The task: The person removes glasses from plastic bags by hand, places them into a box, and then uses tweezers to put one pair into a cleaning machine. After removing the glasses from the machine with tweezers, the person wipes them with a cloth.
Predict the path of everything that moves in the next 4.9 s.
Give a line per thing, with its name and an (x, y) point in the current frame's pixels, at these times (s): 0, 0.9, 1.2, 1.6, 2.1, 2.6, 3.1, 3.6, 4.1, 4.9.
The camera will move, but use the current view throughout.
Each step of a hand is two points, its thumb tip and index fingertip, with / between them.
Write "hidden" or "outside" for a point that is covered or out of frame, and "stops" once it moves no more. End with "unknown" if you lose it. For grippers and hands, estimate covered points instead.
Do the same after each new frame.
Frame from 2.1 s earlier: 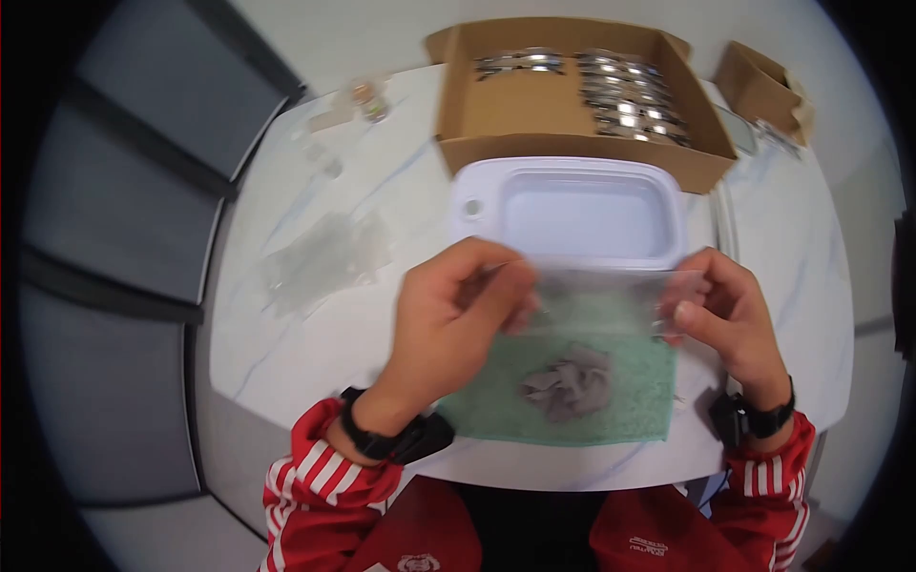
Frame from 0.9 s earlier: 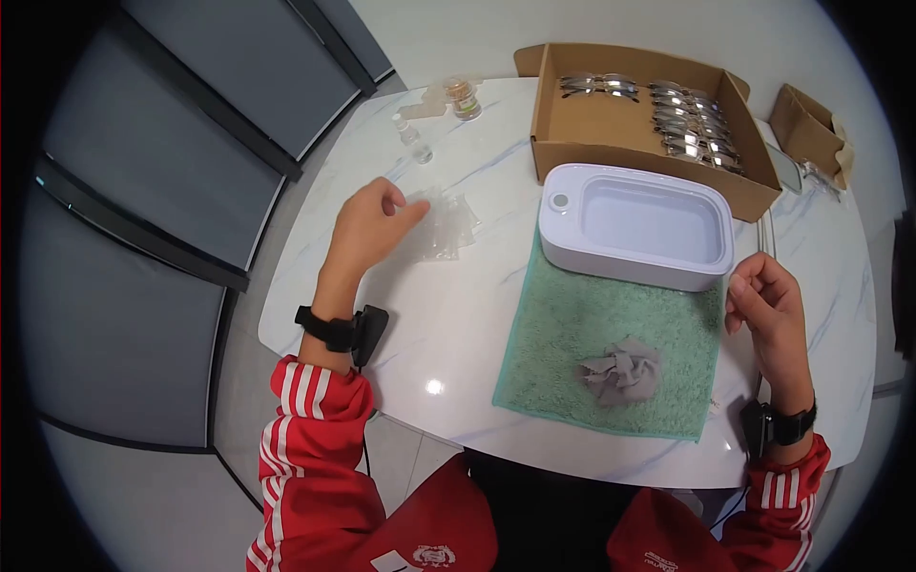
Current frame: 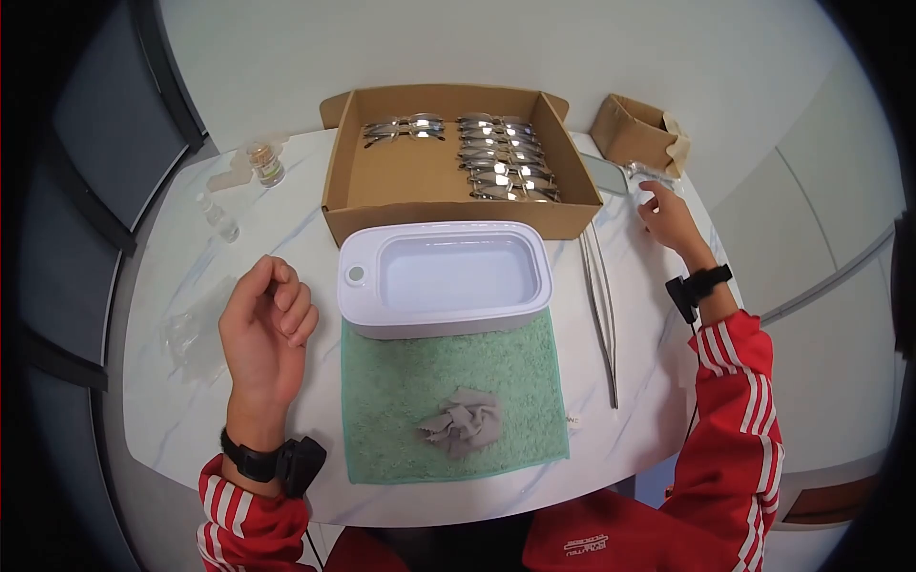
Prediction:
clear plastic bag: (648, 176) (653, 247) (508, 406) (480, 340) (493, 333) (478, 340) (483, 368) (459, 344) (479, 369) (441, 408)
thin-framed glasses with dark arms: (648, 176) (653, 248) (508, 403) (478, 333) (486, 326) (469, 342) (490, 362) (457, 342) (488, 359) (489, 371)
left hand: (263, 259)/(280, 279) (298, 287)/(315, 311) (467, 401)/(473, 383) (422, 365)/(438, 341) (430, 370)/(439, 346) (433, 371)/(444, 343) (462, 385)/(467, 349) (430, 357)/(436, 338) (435, 385)/(450, 368) (457, 403)/(463, 394)
right hand: (647, 206)/(642, 187) (650, 265)/(664, 257) (523, 418)/(522, 369) (539, 345)/(541, 305) (576, 295)/(563, 280) (534, 331)/(520, 306) (489, 394)/(475, 360) (540, 341)/(539, 326) (570, 322)/(574, 322) (521, 361)/(526, 348)

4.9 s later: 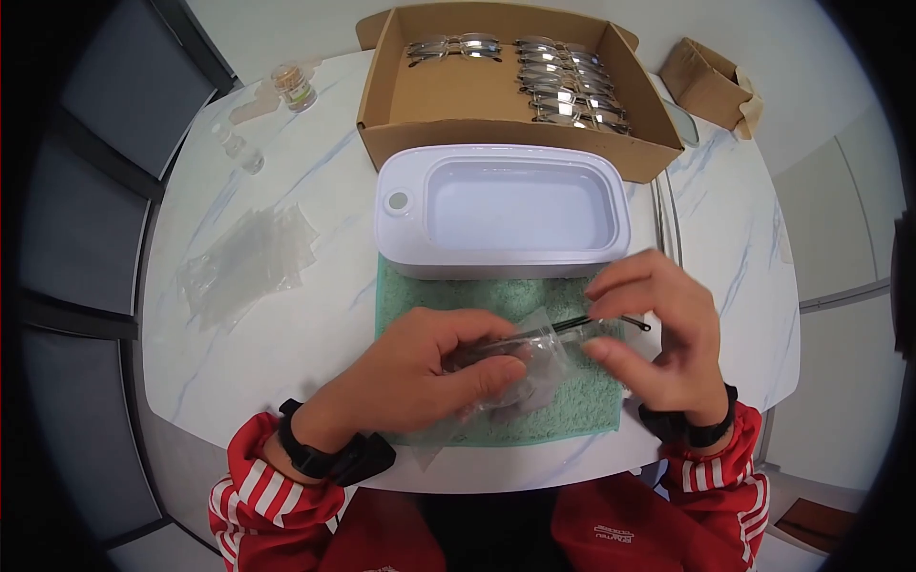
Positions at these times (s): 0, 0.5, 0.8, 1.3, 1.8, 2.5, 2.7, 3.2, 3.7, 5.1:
clear plastic bag: (494, 375) (480, 358) (469, 350) (437, 351) (438, 346) (487, 363) (473, 357) (250, 260) (258, 250) hidden
thin-framed glasses with dark arms: (558, 337) (672, 220) (493, 21) (442, 48) (453, 62) stops
left hand: (516, 372)/(521, 358) (470, 345)/(481, 351) (443, 349)/(457, 355) (384, 345)/(409, 353) (383, 348)/(401, 355) (386, 392)/(394, 398) (358, 376)/(377, 385) (165, 282)/(187, 290) (240, 230)/(201, 217) (286, 182)/(284, 233)
right hand: (598, 328)/(608, 315) (703, 243)/(701, 231) (559, 27)/(564, 31) (455, 50)/(465, 46) (409, 47)/(426, 44) (551, 354)/(564, 356) (526, 400)/(546, 391) (658, 286)/(640, 304) (693, 200)/(674, 210) (714, 190)/(706, 210)

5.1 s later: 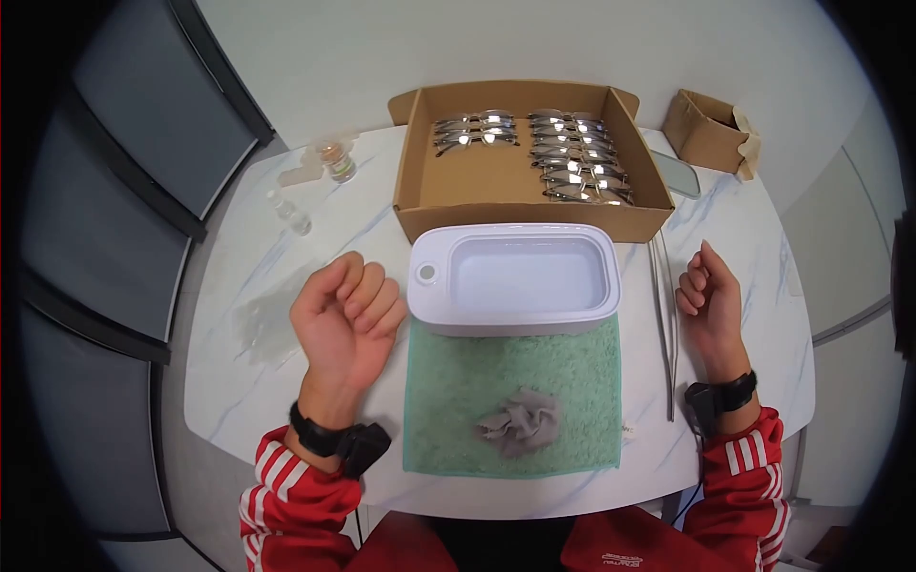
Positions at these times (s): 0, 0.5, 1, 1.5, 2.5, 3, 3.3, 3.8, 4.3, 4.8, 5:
long metal tweezers: (666, 317) (666, 317) (666, 317) (666, 317) (666, 317) (666, 317) (666, 317) (666, 317) (668, 305) (735, 204) (731, 127)
right hand: (708, 244)/(702, 264) (701, 247)/(697, 266) (701, 247)/(695, 267) (698, 248)/(693, 268) (700, 249)/(693, 268) (697, 248)/(689, 266) (697, 255)/(683, 258) (719, 241)/(711, 280) (662, 328)/(686, 289) (744, 245)/(745, 213) (750, 178)/(747, 140)

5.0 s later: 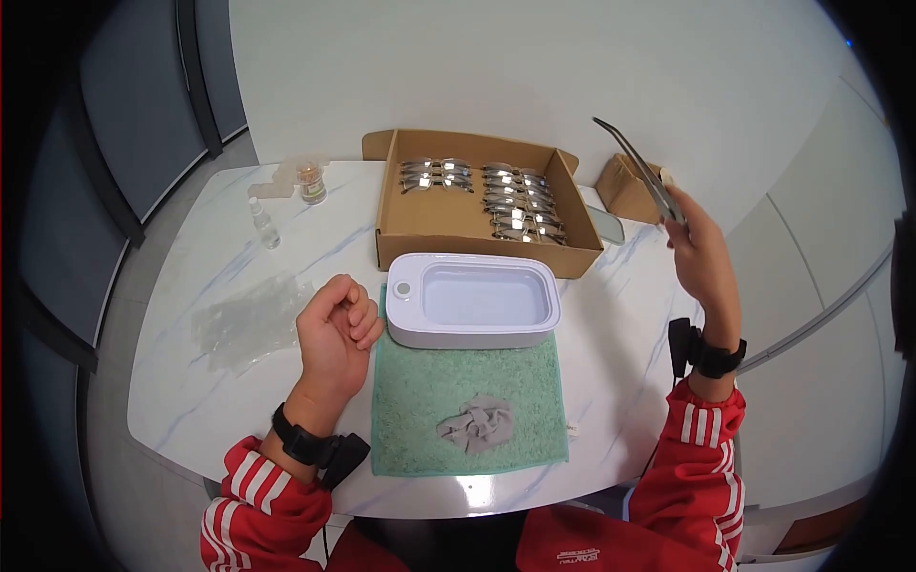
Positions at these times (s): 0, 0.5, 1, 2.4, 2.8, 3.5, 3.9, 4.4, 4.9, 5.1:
long metal tweezers: (655, 186) (607, 209) (616, 245) (608, 236) (611, 213) (601, 237) (593, 285) (629, 230) (637, 257) (641, 259)
thin-framed glasses with dark arms: (528, 236) (528, 236) (528, 236) (530, 238) (531, 207) (490, 238) (488, 292) stops
right hand: (667, 223)/(668, 195) (618, 218)/(618, 203) (623, 249)/(622, 240) (609, 243)/(607, 231) (618, 222)/(616, 217) (615, 250)/(611, 225) (608, 299)/(600, 273) (631, 254)/(625, 241) (645, 264)/(620, 264) (648, 263)/(624, 271)

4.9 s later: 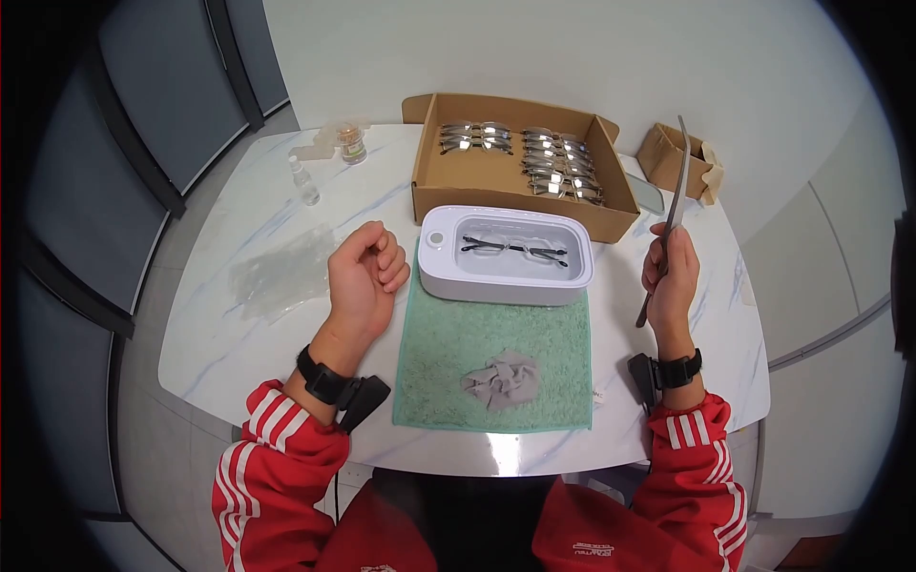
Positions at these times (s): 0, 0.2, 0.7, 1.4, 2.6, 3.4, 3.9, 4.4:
long metal tweezers: (671, 222) (675, 224) (673, 224) (670, 222) (667, 225) (661, 239) stops

